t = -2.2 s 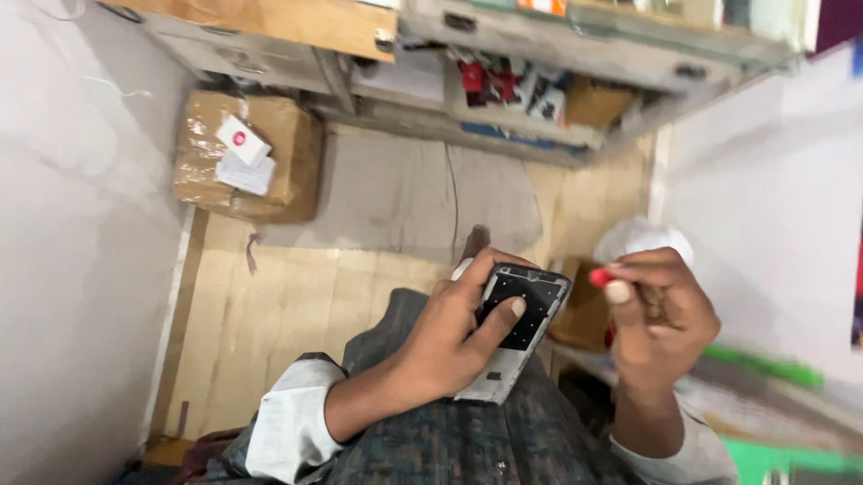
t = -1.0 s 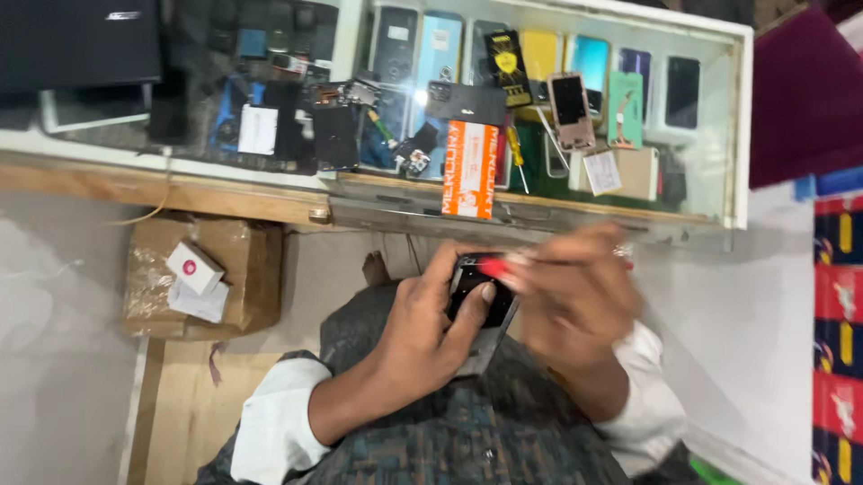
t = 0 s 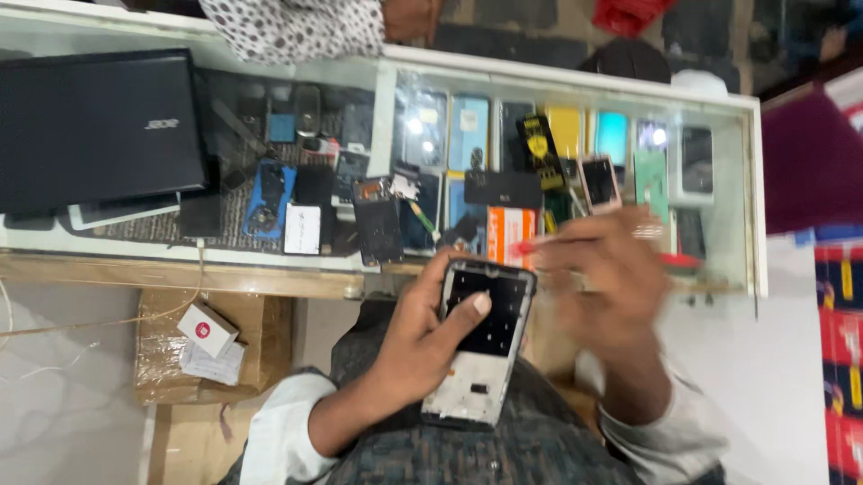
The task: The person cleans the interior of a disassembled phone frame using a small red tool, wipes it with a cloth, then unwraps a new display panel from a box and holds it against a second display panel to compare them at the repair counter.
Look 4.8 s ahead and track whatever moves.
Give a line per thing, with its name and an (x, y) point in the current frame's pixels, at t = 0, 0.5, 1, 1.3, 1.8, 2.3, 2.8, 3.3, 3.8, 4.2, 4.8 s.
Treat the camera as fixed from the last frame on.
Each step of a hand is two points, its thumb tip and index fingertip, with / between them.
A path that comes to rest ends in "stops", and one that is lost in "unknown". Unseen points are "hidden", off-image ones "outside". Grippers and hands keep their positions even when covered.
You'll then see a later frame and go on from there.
disassembled phone frame: (479, 346) (538, 340) (570, 331) (570, 321) (560, 331) (566, 346) (561, 352) (558, 344) (557, 345) (545, 329) (552, 326)
thin red cleaning tool: (531, 249) (671, 262) (660, 259) (682, 252) (692, 250) (601, 250) (600, 240) (643, 209) (627, 224) (645, 251) (559, 259)
left hand: (489, 295)/(487, 276) (542, 294)/(549, 253) (580, 289)/(578, 263) (573, 282)/(569, 257) (564, 290)/(566, 264) (576, 304)/(579, 259) (578, 306)/(583, 263) (575, 301)/(578, 264) (568, 296)/(567, 261) (554, 288)/(547, 266) (547, 292)/(548, 255)
right hand: (538, 251)/(539, 257) (684, 258)/(690, 247) (583, 274)/(599, 264) (593, 267)/(610, 257) (714, 244)/(719, 239) (568, 267)/(573, 248) (558, 279)/(562, 266) (559, 257)/(572, 245) (567, 255)/(585, 245) (655, 251)/(653, 241) (570, 258)/(578, 249)

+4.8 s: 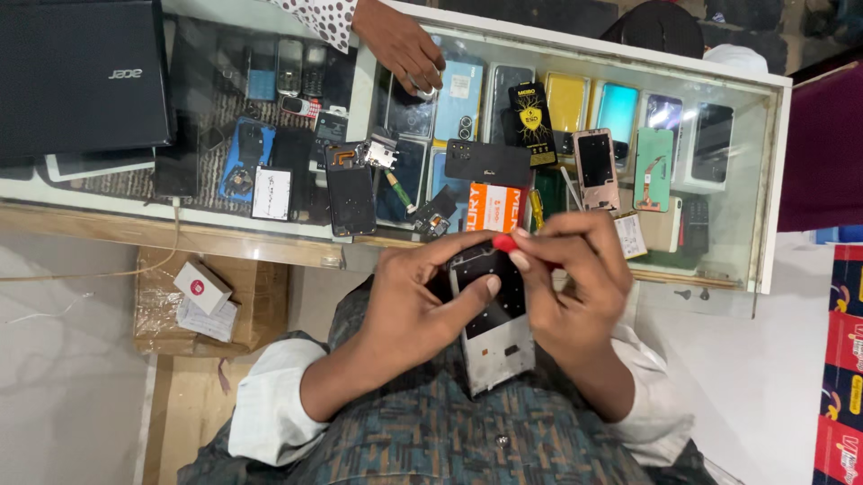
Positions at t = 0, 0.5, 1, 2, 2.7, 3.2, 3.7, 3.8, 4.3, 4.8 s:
disassembled phone frame: (494, 317) (480, 319) (481, 321) (481, 314) (480, 327) (473, 324) (462, 302) (460, 290) (447, 249) (441, 251)
thin red cleaning tool: (510, 245) (503, 241) (505, 257) (535, 250) (490, 248) (481, 257) (579, 343) (567, 328) (563, 294) (547, 290)
left hand: (492, 280)/(498, 239) (478, 282)/(481, 243) (475, 283)/(483, 245) (470, 268)/(475, 239) (473, 284)/(476, 250) (459, 281)/(462, 243) (432, 257)/(431, 225) (432, 243)/(428, 210) (453, 240)/(464, 198) (444, 244)/(459, 216)
right hand: (523, 244)/(530, 236) (511, 251)/(520, 248) (518, 261)/(527, 263) (501, 240)/(504, 233) (505, 258)/(498, 251) (492, 268)/(498, 264) (575, 344)/(561, 319) (543, 340)/(543, 302) (516, 278)/(526, 268) (517, 281)/(527, 277)

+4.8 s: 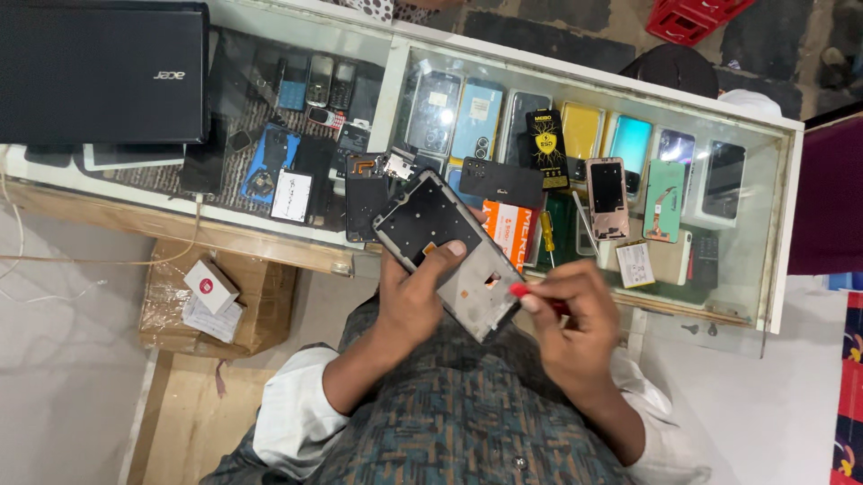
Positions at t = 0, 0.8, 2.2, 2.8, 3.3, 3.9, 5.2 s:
disassembled phone frame: (452, 256) (448, 259) (543, 281) (529, 352) outside outside outside
thin red cleaning tool: (553, 303) (495, 260) (630, 357) (588, 438) outside outside outside
left hand: (455, 249)/(472, 223) (446, 249)/(463, 243) (549, 267)/(554, 237) (544, 354)/(564, 315) (539, 443)/(551, 484) outside outside
right hand: (524, 293)/(534, 289) (500, 262)/(509, 262) (630, 315)/(616, 294) (584, 402)/(595, 376) outside outside outside

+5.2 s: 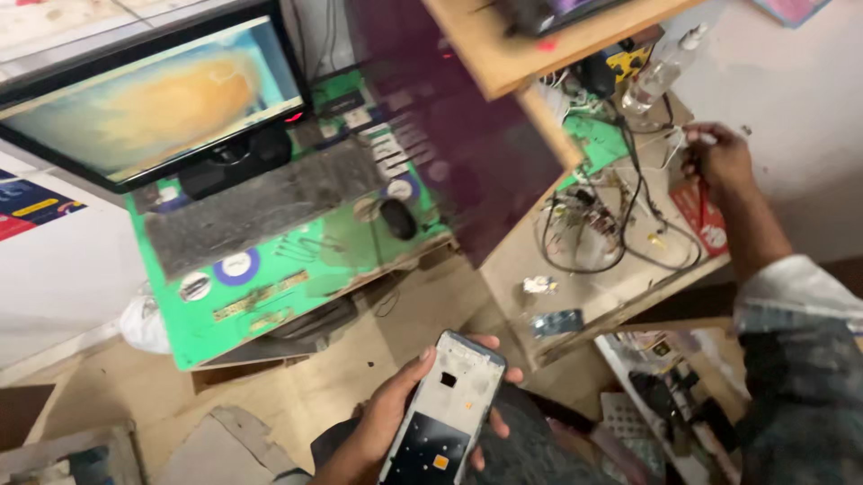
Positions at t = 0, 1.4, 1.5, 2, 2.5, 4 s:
disassembled phone frame: (442, 418) (463, 379) (431, 399) outside outside outside
thin red cleaning tool: (703, 191) (638, 256) (593, 297) (321, 459) outside outside
left hand: (431, 346)/(491, 345) (398, 329)/(435, 283) (362, 357)/(399, 303) outside outside outside
right hand: (684, 129)/(680, 121) (652, 177)/(652, 199) (585, 243)/(581, 259) (262, 384)/(270, 411) outside outside

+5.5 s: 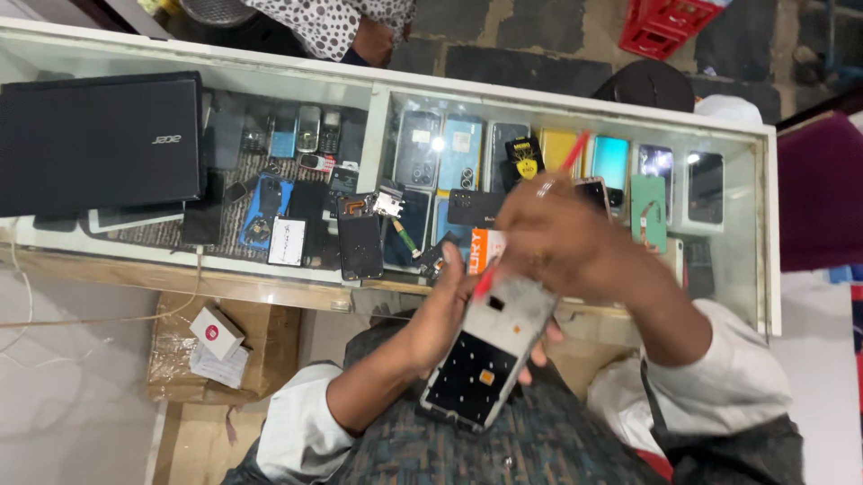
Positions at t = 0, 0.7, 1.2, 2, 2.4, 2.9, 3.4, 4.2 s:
disassembled phone frame: (488, 350) (491, 338) (483, 334) (487, 321) (484, 322) (483, 325) (479, 335) (469, 334)
thin red cleaning tool: (529, 218) (550, 256) (525, 263) (531, 255) (511, 274) (510, 271) (510, 281) (534, 333)
left hand: (442, 241)/(553, 289) (447, 287)/(524, 250) (440, 278)/(512, 249) (464, 274)/(504, 247) (470, 264)/(498, 246) (466, 266)/(498, 249) (462, 275)/(496, 261) (467, 305)/(485, 254)
right hand: (504, 278)/(521, 253) (512, 267)/(542, 263) (521, 258)/(548, 255) (526, 256)/(555, 256) (516, 279)/(532, 284) (522, 281)/(537, 288) (521, 289)/(534, 295) (544, 339)/(546, 328)

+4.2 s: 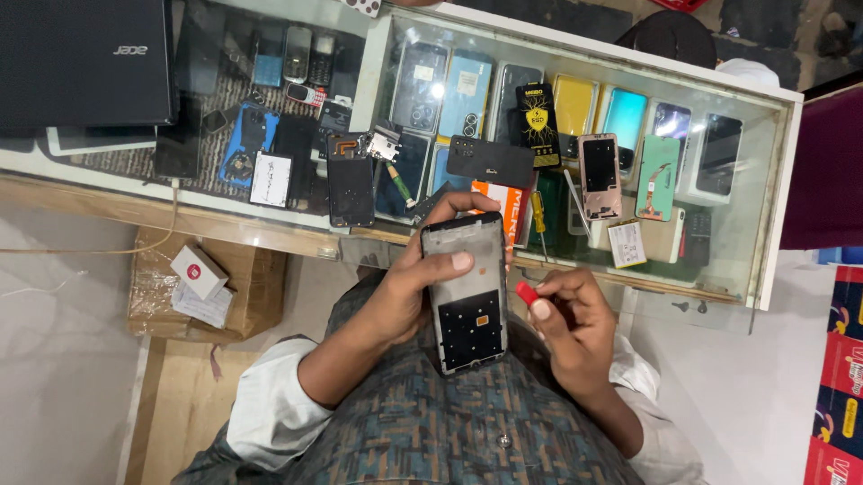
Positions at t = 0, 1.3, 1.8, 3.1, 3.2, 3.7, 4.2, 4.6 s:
disassembled phone frame: (465, 294) (443, 317) (455, 304) (451, 283) (449, 282) (460, 279) (456, 295) (478, 275)
thin red cleaning tool: (530, 295) (506, 290) (493, 279) (487, 264) (489, 298) (569, 264) (568, 223) (583, 250)
left hand: (466, 263)/(489, 208) (370, 242)/(445, 226) (393, 229)/(452, 218) (404, 207)/(455, 207) (391, 204)/(446, 199) (412, 196)/(463, 197) (442, 239)/(467, 230) (443, 241)/(457, 218)
right hand: (540, 303)/(543, 292) (508, 303)/(510, 282) (490, 276)/(504, 276) (497, 274)/(510, 274) (498, 297)/(513, 297) (571, 266)/(577, 263) (566, 225)/(574, 208) (529, 210)/(544, 184)

